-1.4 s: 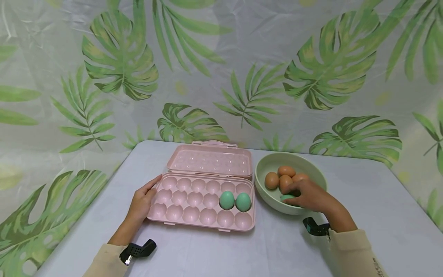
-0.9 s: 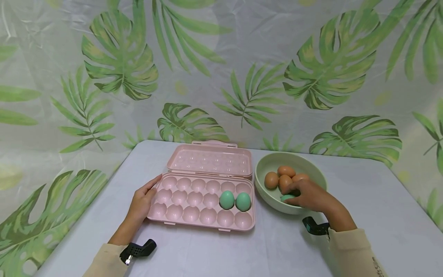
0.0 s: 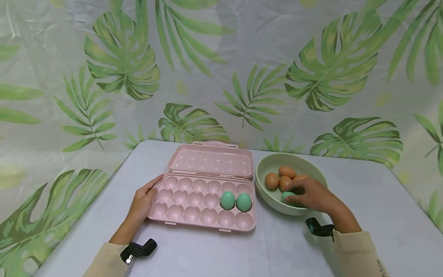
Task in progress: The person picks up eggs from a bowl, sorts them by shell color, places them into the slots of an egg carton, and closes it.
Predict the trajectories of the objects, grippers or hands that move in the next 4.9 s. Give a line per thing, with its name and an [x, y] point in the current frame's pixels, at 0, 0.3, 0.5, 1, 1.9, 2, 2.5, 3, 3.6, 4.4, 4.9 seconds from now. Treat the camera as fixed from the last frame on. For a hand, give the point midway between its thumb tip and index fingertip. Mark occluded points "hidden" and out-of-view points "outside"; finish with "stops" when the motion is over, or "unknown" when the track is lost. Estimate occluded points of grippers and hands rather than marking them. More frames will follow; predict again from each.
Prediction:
green egg: [289, 198] [289, 197] [289, 194] [284, 188] [277, 183] [276, 183] [269, 184] [262, 184] [245, 182] [224, 179] [218, 181]
right hand: [287, 194] [287, 191] [287, 188] [285, 181] [279, 178] [277, 177] [271, 178] [264, 179] [248, 175] [227, 173] [221, 176]

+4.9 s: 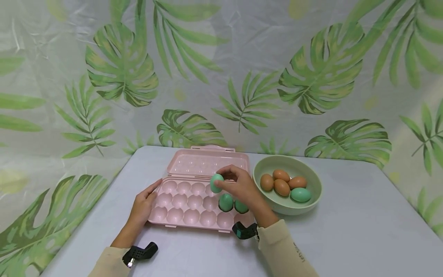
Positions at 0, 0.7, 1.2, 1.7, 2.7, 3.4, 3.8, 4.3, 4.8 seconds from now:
green egg: [217, 183] [213, 188] [213, 188] [212, 194] [210, 201] stops
right hand: [219, 178] [215, 183] [215, 183] [213, 189] [212, 196] [213, 192] [218, 184] [227, 175] [247, 173]

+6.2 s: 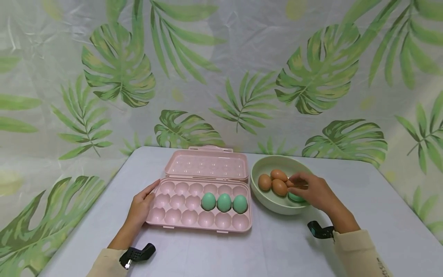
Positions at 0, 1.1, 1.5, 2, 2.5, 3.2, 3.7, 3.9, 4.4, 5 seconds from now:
green egg: [297, 197] [294, 197] [293, 198] [293, 197] [292, 195] [292, 190] [292, 188] [289, 187] [279, 182] [259, 177]
right hand: [290, 183] [289, 193] [289, 195] [290, 194] [290, 190] [291, 185] [292, 182] [290, 180] [280, 176] [262, 172]

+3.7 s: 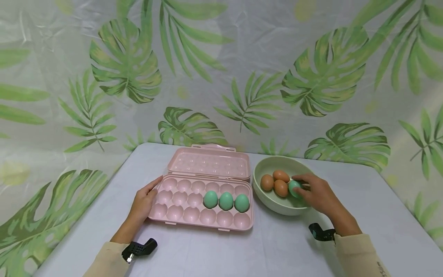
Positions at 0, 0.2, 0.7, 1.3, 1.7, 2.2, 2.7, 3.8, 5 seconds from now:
green egg: [295, 189] [292, 187] [282, 182] [263, 177] [246, 176] [224, 175] [209, 179] [195, 192] [196, 197]
right hand: [295, 183] [293, 181] [283, 177] [265, 172] [248, 171] [227, 169] [212, 173] [198, 186] [198, 192]

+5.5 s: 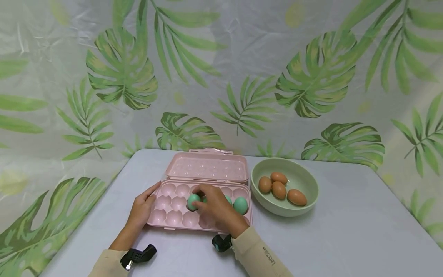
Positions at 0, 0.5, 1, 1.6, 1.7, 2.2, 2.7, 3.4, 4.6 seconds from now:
right hand: [195, 198] [196, 195] [200, 189] [215, 178] [219, 175] [235, 172] [257, 172] [284, 174] [291, 185]

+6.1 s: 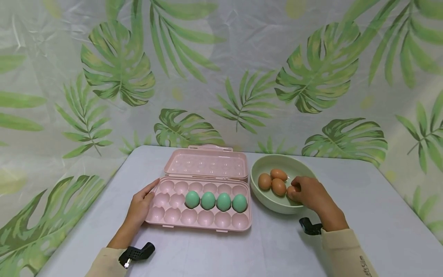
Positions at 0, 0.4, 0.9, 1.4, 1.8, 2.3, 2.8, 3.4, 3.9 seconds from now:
brown egg: [293, 192] [293, 191] [292, 187] [294, 181] [293, 178] [290, 176] [283, 174] [270, 177] [260, 184]
right hand: [292, 189] [293, 186] [292, 182] [295, 176] [294, 172] [292, 168] [284, 168] [272, 172] [263, 179]

